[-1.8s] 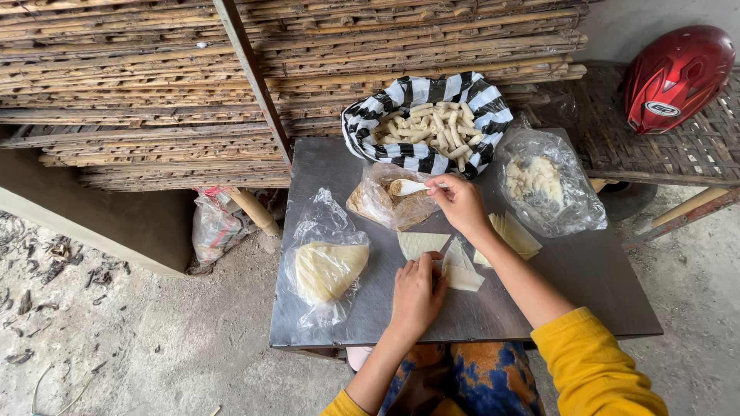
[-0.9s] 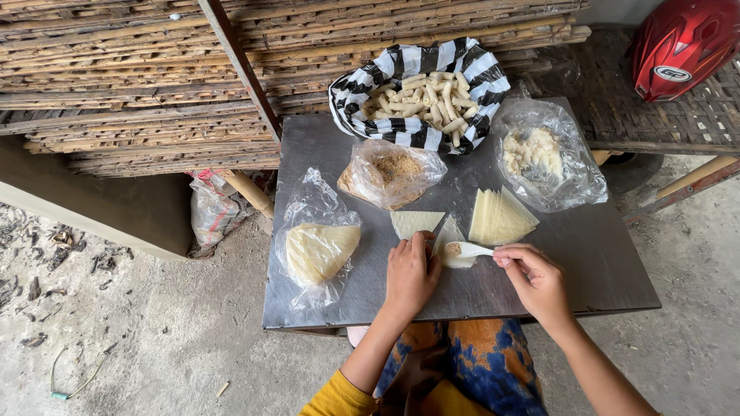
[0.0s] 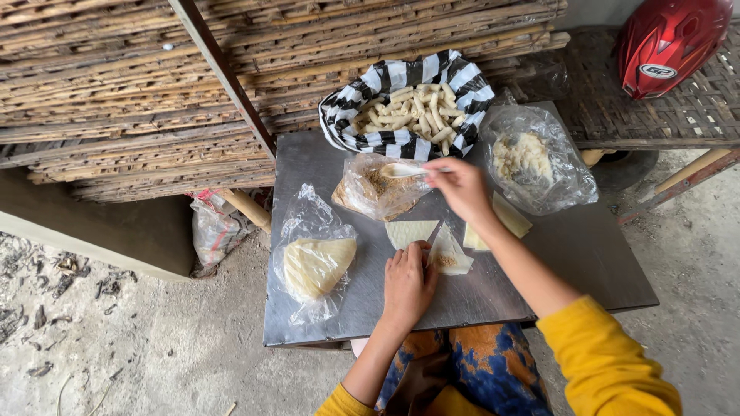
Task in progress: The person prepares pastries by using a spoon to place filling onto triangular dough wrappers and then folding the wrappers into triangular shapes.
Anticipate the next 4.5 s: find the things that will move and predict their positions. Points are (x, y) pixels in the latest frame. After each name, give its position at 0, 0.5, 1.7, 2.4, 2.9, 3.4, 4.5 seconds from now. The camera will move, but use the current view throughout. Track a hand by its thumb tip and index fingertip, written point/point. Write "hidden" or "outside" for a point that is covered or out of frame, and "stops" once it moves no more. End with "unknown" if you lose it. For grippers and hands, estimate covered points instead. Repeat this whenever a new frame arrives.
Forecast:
triangular dough wrapper: (450, 254) (450, 254) (447, 252) (447, 250) (447, 247) (450, 249) (447, 226)
left hand: (433, 266)/(427, 247) (430, 264)/(425, 246) (431, 269)/(435, 263) (434, 262)/(435, 261) (433, 260)/(434, 258) (441, 251)/(430, 247) (419, 220)/(414, 208)
right hand: (429, 172)/(423, 167) (467, 257)/(476, 253) (462, 259)/(480, 246) (451, 277)/(458, 248) (464, 262)/(455, 255) (456, 257)/(462, 252) (472, 226)/(454, 201)

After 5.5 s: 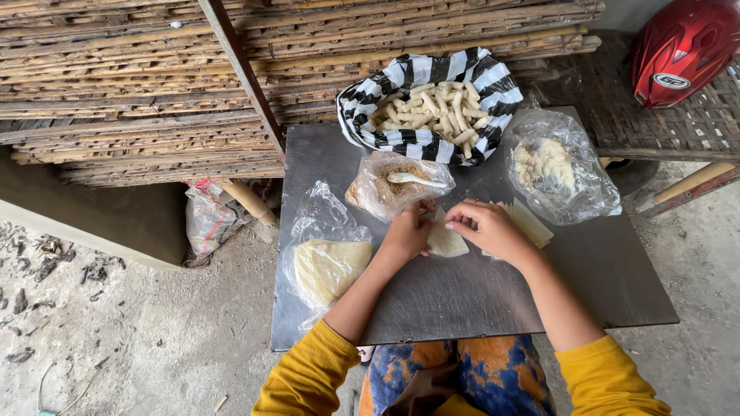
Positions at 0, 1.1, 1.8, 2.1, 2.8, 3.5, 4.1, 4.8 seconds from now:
triangular dough wrapper: (445, 238) (449, 236) (460, 233) stops
left hand: (431, 222)/(428, 210) (432, 218)/(429, 206) (438, 240)/(436, 220) (434, 241)/(438, 237) (442, 245)/(441, 239) (432, 248)/(440, 240) (444, 252)/(454, 245) (438, 240)/(429, 226)
right hand: (450, 226)/(449, 220) (456, 233)/(457, 230) (550, 170)/(536, 160) (563, 186)/(537, 168) (562, 192)/(532, 186) (559, 187)/(538, 183) (487, 216)/(469, 210) (477, 228)/(459, 217)

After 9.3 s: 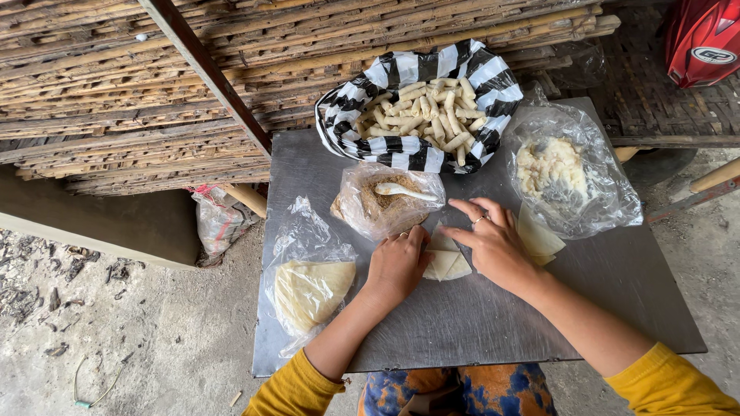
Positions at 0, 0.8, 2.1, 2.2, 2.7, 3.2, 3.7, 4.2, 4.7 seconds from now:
white plastic spoon: (401, 191) (401, 191) (401, 189) (399, 189) (406, 187) (410, 183) (444, 191) (463, 252) (464, 253)
right hand: (475, 240)/(448, 234) (463, 250)/(438, 246) (425, 189)/(427, 183) (420, 193)/(423, 185) (434, 196)/(425, 183) (429, 183)/(420, 177) (475, 196)/(465, 186) (495, 265)/(488, 252) (498, 267)/(490, 255)

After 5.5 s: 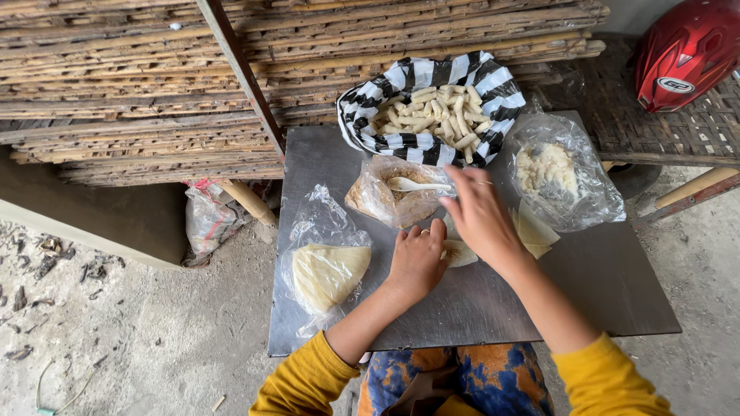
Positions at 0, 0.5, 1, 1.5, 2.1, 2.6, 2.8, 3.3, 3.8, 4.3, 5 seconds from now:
triangular dough wrapper: (458, 248) (455, 245) (454, 245) (455, 238) (450, 240) (450, 238) (451, 238) (450, 232) (455, 214) (554, 148) (526, 161)
left hand: (444, 262)/(437, 237) (438, 264)/(445, 258) (440, 262)/(444, 260) (441, 243)/(440, 239) (436, 240)/(439, 242) (443, 243)/(437, 241) (444, 237)/(442, 235) (443, 231)/(430, 222) (445, 217)/(434, 205) (450, 225)/(440, 211) (468, 249)/(464, 236)
right hand: (443, 198)/(449, 169) (469, 252)/(477, 244) (467, 257)/(475, 226) (458, 260)/(461, 219) (455, 250)/(455, 244) (455, 247)/(461, 242) (459, 241)/(459, 236) (465, 239)/(451, 232) (480, 227)/(464, 196) (546, 171)/(560, 169) (532, 161)/(529, 147)

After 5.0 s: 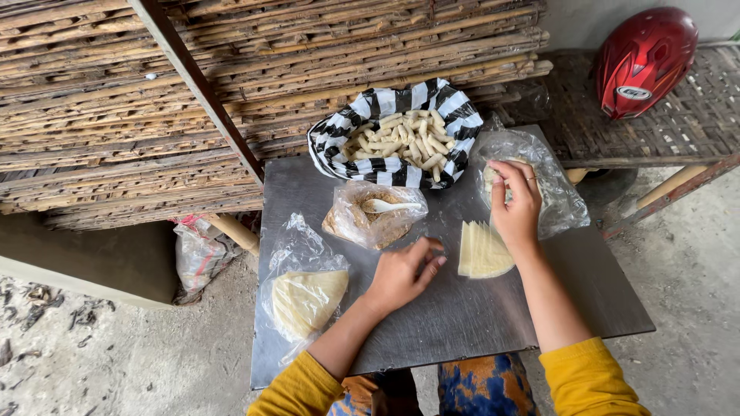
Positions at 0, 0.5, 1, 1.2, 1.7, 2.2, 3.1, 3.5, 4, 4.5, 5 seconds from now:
triangular dough wrapper: hidden hidden (511, 231) (515, 221) (438, 231) (437, 241) (408, 286) (410, 286) (410, 286) (412, 283) (400, 265)
stack of triangular dough wrappers: (483, 251) (483, 251) (483, 251) (483, 251) (483, 251) (478, 249) (440, 247) (410, 248) (434, 235) (449, 199) (503, 263)
left hand: (443, 261)/(438, 248) (462, 300)/(466, 263) (474, 306)/(476, 261) (438, 251)/(438, 235) (417, 249)/(420, 236) (421, 258)/(422, 254) (387, 304)/(385, 298) (390, 301)/(386, 296) (386, 303)/(387, 296) (389, 301)/(389, 295) (379, 278)/(377, 278)
right hand: (497, 175)/(492, 162) (492, 203)/(486, 191) (530, 229)/(526, 226) (536, 216)/(532, 211) (438, 258)/(432, 242) (477, 275)/(475, 241) (453, 263)/(436, 248) (422, 255)/(408, 249) (434, 249)/(424, 245) (460, 204)/(447, 193) (506, 266)/(503, 233)

